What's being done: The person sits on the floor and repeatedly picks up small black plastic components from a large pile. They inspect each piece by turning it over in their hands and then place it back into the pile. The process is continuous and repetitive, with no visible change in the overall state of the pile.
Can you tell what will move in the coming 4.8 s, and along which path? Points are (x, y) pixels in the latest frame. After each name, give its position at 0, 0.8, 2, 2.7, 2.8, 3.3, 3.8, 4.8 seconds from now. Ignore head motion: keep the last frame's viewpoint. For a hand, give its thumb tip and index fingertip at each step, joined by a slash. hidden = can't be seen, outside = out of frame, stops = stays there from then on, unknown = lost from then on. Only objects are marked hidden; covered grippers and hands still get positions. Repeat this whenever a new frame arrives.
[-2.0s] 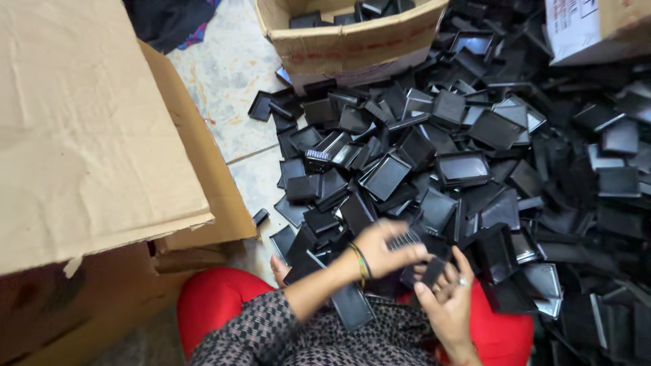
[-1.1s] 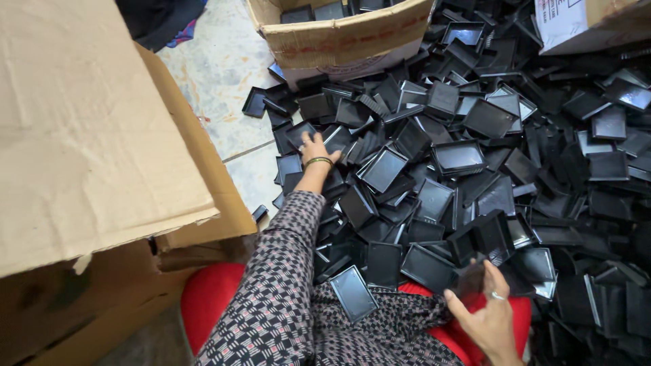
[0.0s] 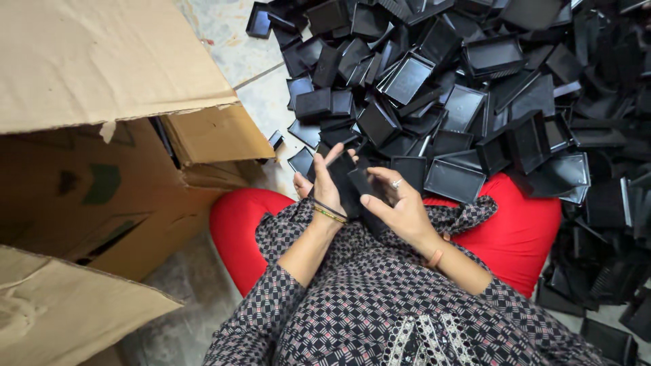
black plastic case half: (313, 104) (313, 104) (310, 110) (364, 128) (370, 134) (354, 156) (357, 168) hidden
black plastic case half: (304, 132) (304, 132) (304, 132) (306, 131) (306, 131) (338, 161) (348, 173) hidden
left hand: (316, 158)/(343, 147) (357, 156)/(352, 136) (288, 133)/(288, 130) (301, 133)/(304, 124) (303, 123)/(307, 107) (313, 138)/(336, 124) (326, 141)/(349, 136) (288, 143)/(308, 145)
right hand: (364, 202)/(370, 172) (382, 181)/(378, 174) (321, 126)/(310, 96) (369, 146)/(374, 123) (373, 153)/(382, 126) (352, 175)/(366, 144) (357, 186)/(361, 158) unknown

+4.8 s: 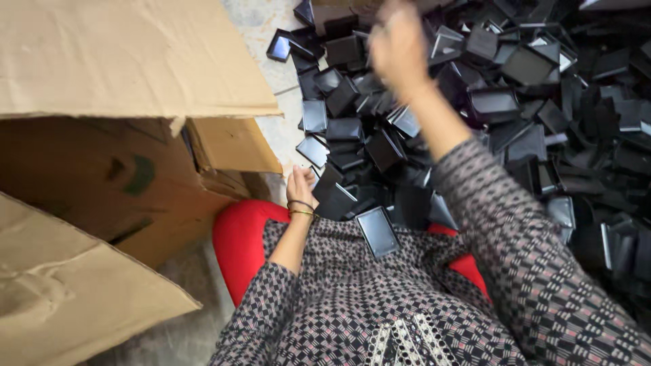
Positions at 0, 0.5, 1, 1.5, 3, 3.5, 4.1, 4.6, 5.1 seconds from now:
black plastic case half: (344, 128) (335, 134) (477, 234) (392, 188) hidden hidden hidden hidden hidden
black plastic case half: (328, 80) (328, 80) (331, 82) (369, 184) hidden hidden hidden hidden hidden
black ribbed plastic case half: hidden hidden hidden hidden hidden (488, 116) (476, 209) (464, 204) (508, 211)
black plastic case half: hidden hidden hidden hidden hidden hidden (430, 218) (448, 208) (496, 209)
left hand: (292, 159)/(311, 164) (322, 145)/(316, 144) (353, 110)/(343, 69) (346, 150)/(376, 151) (326, 180)/(329, 176) (395, 174)/(398, 174) (439, 166)/(453, 186) (444, 193)/(440, 195) (486, 165)/(512, 183)

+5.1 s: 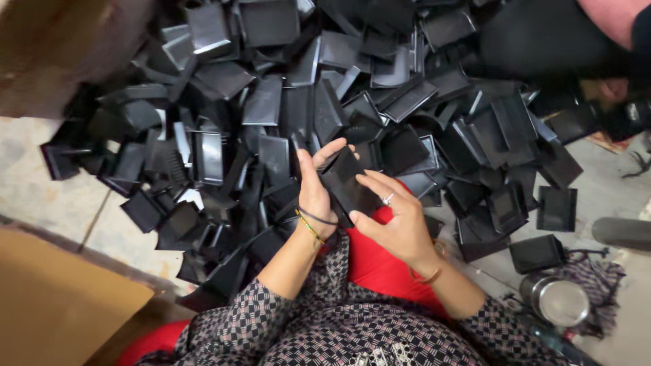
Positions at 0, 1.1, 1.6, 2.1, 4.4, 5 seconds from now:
black plastic case half: (404, 149) (404, 145) (364, 132) (298, 187) hidden hidden
black plastic case half: hidden (358, 150) (358, 150) (358, 150) hidden (261, 173)
left hand: (299, 153)/(341, 143) (184, 51)/(152, 30) (315, 114)/(300, 70) (287, 166)/(280, 160) (164, 20)/outside (223, 144)/(235, 127)
right hand: (355, 216)/(360, 178) (404, 150)/(406, 139) (390, 122)/(388, 110) (385, 223)/(389, 208) (379, 130)/(375, 125) (337, 116)/(332, 101)

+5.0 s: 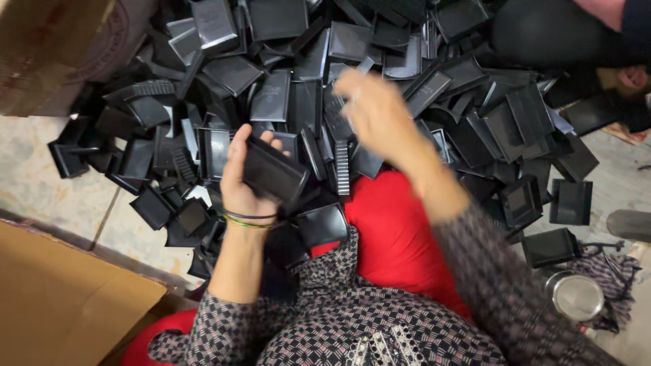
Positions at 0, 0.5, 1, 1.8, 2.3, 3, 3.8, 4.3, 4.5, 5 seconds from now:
black plastic case half: (273, 171) (329, 203) (333, 170) (274, 168) hidden hidden hidden hidden hidden hidden
black ribbed plastic case half: (338, 112) (330, 160) (351, 173) (275, 162) hidden hidden hidden hidden hidden hidden
black plastic case half: hidden (373, 141) (373, 141) (373, 141) (376, 140) (296, 186) (304, 200) (260, 274) (228, 299) (206, 314)
black plastic case half: hidden hidden hidden hidden (377, 113) (374, 130) (333, 183) (291, 221) (264, 238) (246, 249)
left hand: (232, 141)/(244, 124) (322, 156)/(333, 152) (286, 138)/(329, 127) (264, 151)/(249, 152) unknown
right hand: (347, 111)/(342, 96) (351, 179)/(354, 158) (355, 194)/(361, 156) (359, 205)/(358, 182) (380, 170)/(380, 157) (383, 146)/(376, 135) (335, 210)/(345, 159) (301, 255)/(296, 212) (288, 250)/(277, 223) (249, 269)/(239, 247)

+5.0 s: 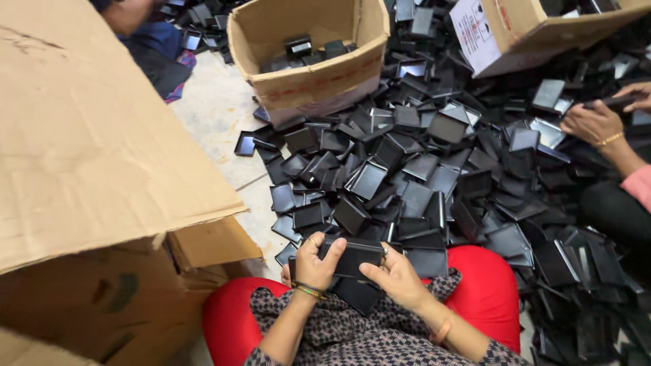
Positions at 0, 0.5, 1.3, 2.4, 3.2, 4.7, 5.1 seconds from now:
black plastic case half: hidden hidden (349, 274) (368, 232) (345, 253) hidden hidden
black plastic case half: hidden hidden (362, 272) (372, 228) (350, 249) hidden hidden
glossy black plastic case half: (368, 180) (368, 180) (368, 180) (368, 180) (368, 180) (369, 181) (334, 241)
black plastic case half: hidden hidden hidden (308, 216) (308, 216) (308, 216) (308, 247)
left hand: (342, 242)/(332, 246) (318, 247)/(318, 245) (343, 242)/(352, 233) (365, 237)/(366, 237) (347, 233)/(341, 214) (305, 228)/(317, 234) (305, 235)/(308, 223)

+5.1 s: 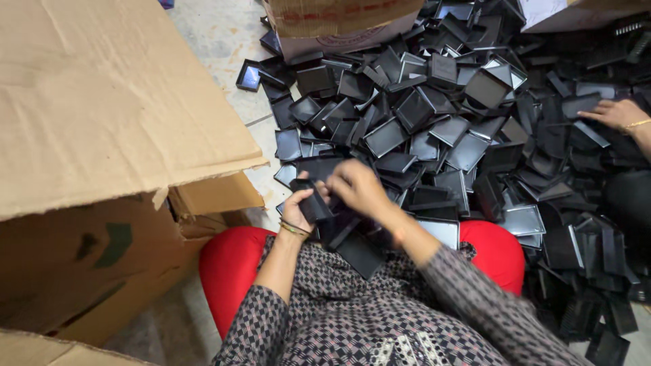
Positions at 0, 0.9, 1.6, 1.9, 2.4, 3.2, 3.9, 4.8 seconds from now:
glossy black plastic case half: (341, 198) (350, 208) (348, 209) (364, 216) (363, 41) hidden hidden hidden
black plastic case half: (311, 200) (335, 202) (338, 207) (356, 218) (362, 45) hidden hidden hidden
black plastic case half: hidden hidden hidden hidden hidden (341, 202) (324, 211) (343, 216)
black plastic case half: hidden hidden hidden hidden hidden (352, 213) (376, 199) (353, 214)
left hand: (309, 188)/(313, 174) (307, 180)/(338, 176) (340, 193)/(336, 172) (341, 190)/(336, 197) (272, 175)/(285, 181) (331, 188)/(339, 177) (306, 175)/(330, 181) (320, 189)/(343, 179)
right hand: (329, 186)/(334, 177) (343, 219)/(348, 193) (358, 212)/(351, 204) (373, 218)/(372, 201) (369, 93)/(369, 95) (341, 230)/(349, 207) (386, 200)/(387, 191) (351, 236)/(356, 209)

